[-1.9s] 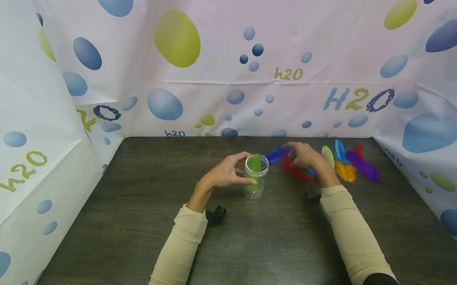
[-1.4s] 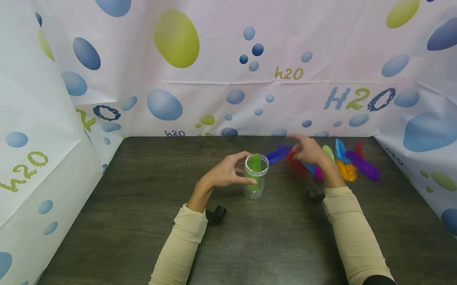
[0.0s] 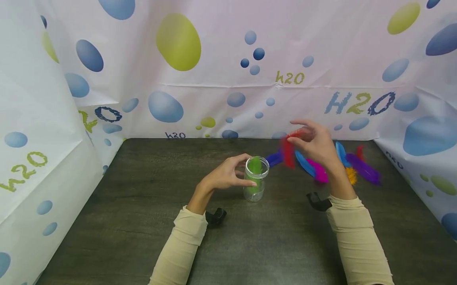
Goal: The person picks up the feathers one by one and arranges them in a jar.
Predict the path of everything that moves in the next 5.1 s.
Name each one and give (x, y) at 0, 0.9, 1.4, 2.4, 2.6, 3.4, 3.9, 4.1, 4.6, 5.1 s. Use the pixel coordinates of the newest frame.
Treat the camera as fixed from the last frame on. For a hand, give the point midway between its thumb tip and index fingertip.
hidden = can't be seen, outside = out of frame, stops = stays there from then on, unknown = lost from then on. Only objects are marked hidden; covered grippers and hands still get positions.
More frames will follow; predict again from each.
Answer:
red feather: (288, 150) (283, 143) (283, 141) (266, 149) (263, 149) (256, 157) (257, 163) (258, 177) stops
right hand: (289, 131) (290, 122) (290, 117) (268, 124) (267, 123) (259, 139) (259, 143) (259, 141) (262, 138) (280, 136)

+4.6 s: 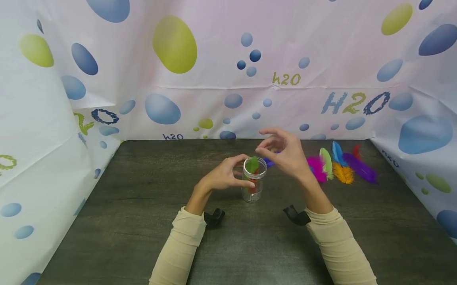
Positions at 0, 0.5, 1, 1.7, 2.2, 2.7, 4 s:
right hand: (259, 141) (277, 139) (286, 142) (302, 144) (311, 145) (316, 146) (323, 162)

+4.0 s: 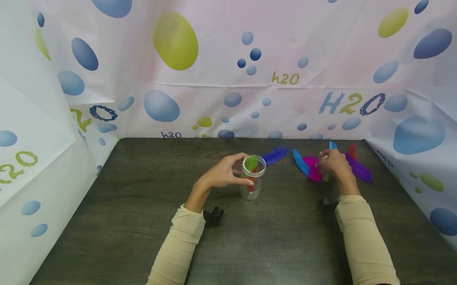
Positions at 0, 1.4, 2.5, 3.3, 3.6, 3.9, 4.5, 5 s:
fluffy magenta feather: (313, 168) (310, 168) (308, 158) (301, 149) (299, 146) (294, 145) (283, 149) (278, 147)
right hand: (320, 161) (315, 161) (313, 150) (305, 136) (301, 132) (296, 127) (287, 126) (285, 124)

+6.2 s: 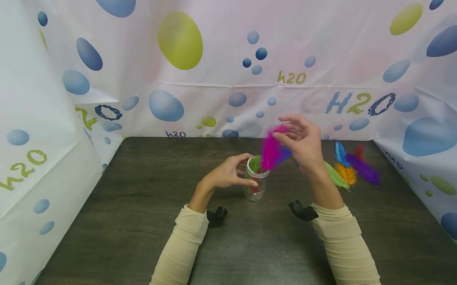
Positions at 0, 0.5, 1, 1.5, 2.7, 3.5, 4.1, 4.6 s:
fluffy magenta feather: (270, 149) (267, 153) (267, 155) (264, 148) (265, 159) (263, 165) (262, 168) (260, 171)
right hand: (277, 125) (272, 131) (271, 133) (270, 128) (266, 144) stops

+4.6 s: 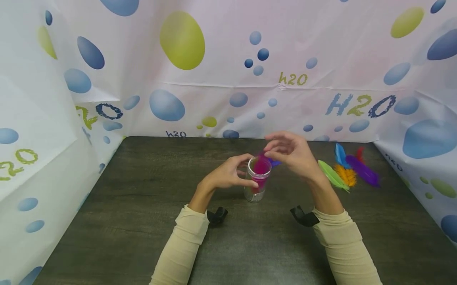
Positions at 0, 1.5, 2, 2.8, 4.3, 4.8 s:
fluffy magenta feather: (261, 172) (259, 182) stops
right hand: (266, 146) (295, 141) (300, 140) (295, 140) (290, 142) (289, 145)

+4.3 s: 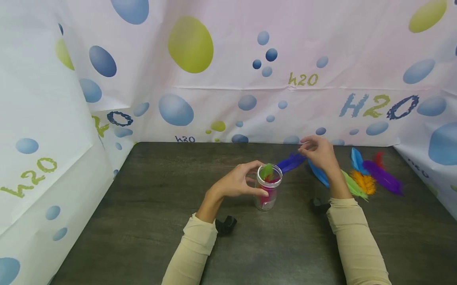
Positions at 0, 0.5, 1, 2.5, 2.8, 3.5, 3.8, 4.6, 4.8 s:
dark blue feather: (291, 162) (291, 162) (291, 162) (289, 159) (291, 156) (290, 155) (293, 158) (303, 163) (303, 164)
right hand: (301, 146) (301, 149) (304, 151) (305, 154) (307, 149) (307, 145) (307, 142) (314, 134) (313, 134)

